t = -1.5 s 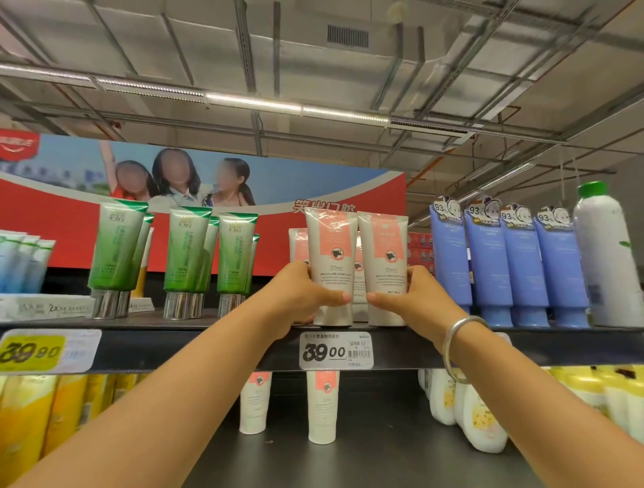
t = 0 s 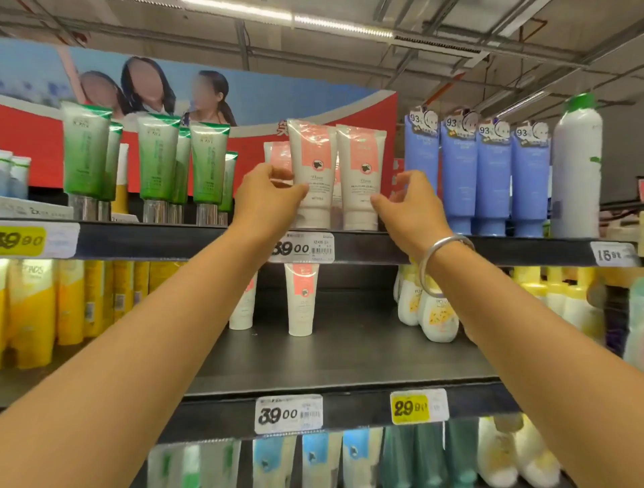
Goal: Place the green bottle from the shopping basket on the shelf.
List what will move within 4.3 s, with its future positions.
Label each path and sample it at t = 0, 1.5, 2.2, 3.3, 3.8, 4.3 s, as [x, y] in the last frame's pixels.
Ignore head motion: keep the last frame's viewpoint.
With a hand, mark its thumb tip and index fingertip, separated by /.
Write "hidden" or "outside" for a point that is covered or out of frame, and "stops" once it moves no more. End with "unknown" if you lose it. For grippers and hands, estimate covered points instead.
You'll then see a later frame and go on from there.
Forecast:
left hand: [309, 180]/[297, 172] outside unknown

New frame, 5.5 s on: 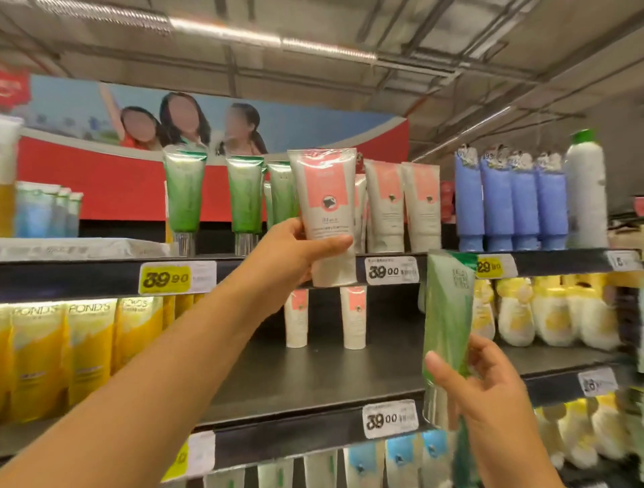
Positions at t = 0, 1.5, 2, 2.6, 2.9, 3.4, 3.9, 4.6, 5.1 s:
pink and white tube: [327, 216] [356, 203] [335, 189] [335, 189] [335, 189] [335, 189] [335, 189] hidden hidden
green tube with silver cap: [448, 332] [424, 252] [318, 172] [294, 190] [291, 194] [289, 196] [291, 196] hidden hidden
left hand: [353, 243]/[344, 226] [359, 216]/[348, 209] [290, 172]/[293, 184] [295, 198]/[288, 186] [291, 200]/[290, 194] [290, 201]/[288, 192] [285, 200]/[285, 198] [316, 399]/[326, 407] outside
right hand: [427, 365]/[440, 332] [416, 276]/[416, 248] [298, 190]/[312, 172] [272, 214]/[289, 195] [275, 227]/[291, 204] [276, 228]/[292, 206] [275, 225]/[294, 206] [372, 410]/[364, 415] outside

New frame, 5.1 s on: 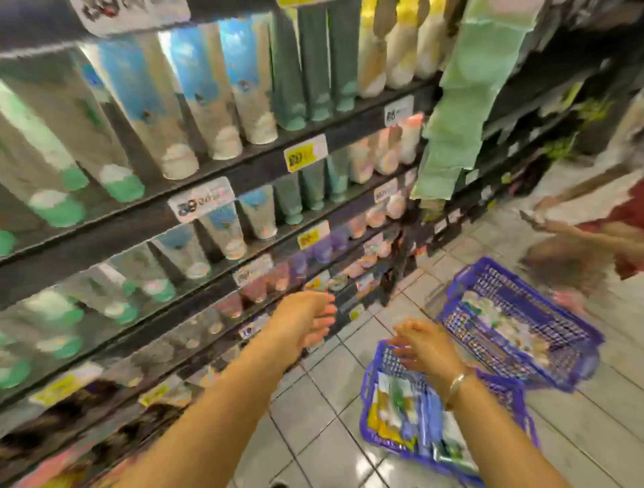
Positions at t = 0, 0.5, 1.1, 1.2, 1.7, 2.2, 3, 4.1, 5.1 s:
green tube with silver cap: [396, 395] [396, 395] [396, 395] [396, 395] [397, 397] [399, 401] [402, 354] [181, 258] hidden
green tube with silver cap: hidden hidden [464, 449] [464, 449] [472, 468] [465, 459] [451, 382] [385, 155] hidden
left hand: [329, 298]/[335, 300] [426, 368]/[432, 368] [402, 401]/[406, 401] [401, 406]/[405, 405] [402, 403]/[394, 408] [403, 409]/[403, 406] [409, 359]/[408, 359] [207, 257]/[212, 258] unknown
right hand: [395, 329]/[393, 334] [484, 410]/[486, 411] [462, 449]/[460, 446] [459, 449]/[455, 455] [449, 460]/[450, 456] [442, 451]/[445, 442] [457, 368]/[463, 369] [417, 173]/[381, 176] unknown

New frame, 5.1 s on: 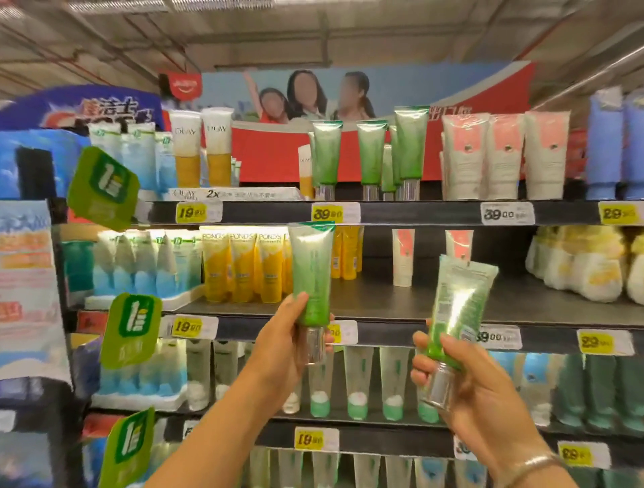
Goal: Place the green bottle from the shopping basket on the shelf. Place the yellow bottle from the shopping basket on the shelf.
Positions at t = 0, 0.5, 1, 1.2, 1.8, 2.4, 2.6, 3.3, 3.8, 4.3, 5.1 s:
green tube with silver cap: [312, 287] [332, 178] [336, 145] [332, 151] [333, 153] [333, 154] [333, 154] [332, 162] stops
green tube with silver cap: [456, 324] [422, 184] [372, 137] [368, 148] [368, 153] [373, 154] [373, 154] [373, 161] stops
left hand: [309, 295]/[327, 297] [340, 191]/[346, 187] [346, 157]/[341, 148] [342, 165]/[337, 155] [346, 170]/[329, 158] [344, 172]/[328, 159] [345, 171]/[326, 159] [332, 197]/[332, 197] [420, 437]/[419, 441] outside outside
right hand: [443, 340]/[421, 325] [422, 194]/[400, 193] [351, 150]/[373, 142] [346, 161]/[368, 151] [356, 170]/[370, 164] [361, 172]/[378, 166] [361, 172]/[380, 165] [373, 193]/[363, 198] [464, 482]/[453, 485] outside outside

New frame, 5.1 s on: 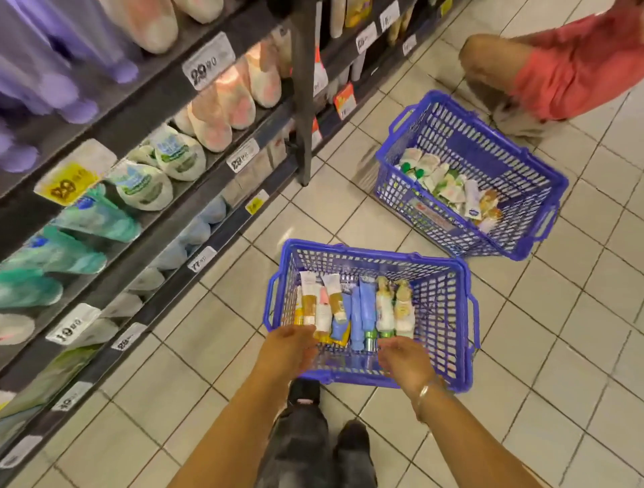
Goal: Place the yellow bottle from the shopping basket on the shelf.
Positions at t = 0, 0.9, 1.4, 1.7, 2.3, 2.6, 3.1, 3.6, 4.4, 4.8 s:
white and yellow Olay tube: [309, 298] [308, 294] [312, 298] [314, 290] [132, 215] hidden hidden hidden hidden hidden
white and yellow Olay tube: [335, 299] [334, 295] [336, 298] [348, 294] [312, 183] hidden hidden hidden hidden hidden
left hand: [314, 330]/[316, 332] [315, 307]/[307, 311] [319, 311]/[311, 313] [324, 312]/[320, 301] [224, 273]/[192, 242] unknown
right hand: [380, 349]/[373, 348] [329, 306]/[341, 303] [333, 312]/[339, 310] [341, 315]/[348, 303] [304, 220]/[301, 227] unknown

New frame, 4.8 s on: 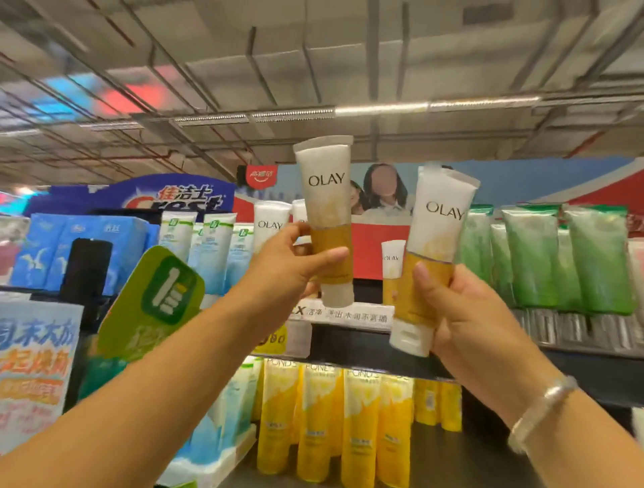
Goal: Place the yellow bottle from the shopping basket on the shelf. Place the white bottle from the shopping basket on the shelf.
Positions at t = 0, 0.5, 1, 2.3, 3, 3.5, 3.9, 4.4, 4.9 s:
white and yellow Olay tube: [329, 221] [348, 236] [350, 247] [352, 250] [329, 258] hidden hidden hidden hidden
white and yellow Olay tube: [430, 260] [390, 213] [396, 237] [395, 254] [371, 262] hidden hidden hidden hidden
left hand: [345, 252]/[333, 228] [364, 257]/[350, 239] [366, 267]/[351, 244] [366, 272]/[343, 254] [344, 375]/[344, 385] unknown
right hand: [418, 269]/[395, 263] [371, 218]/[377, 209] [377, 241]/[386, 232] [377, 271]/[391, 269] [428, 379]/[413, 385] unknown

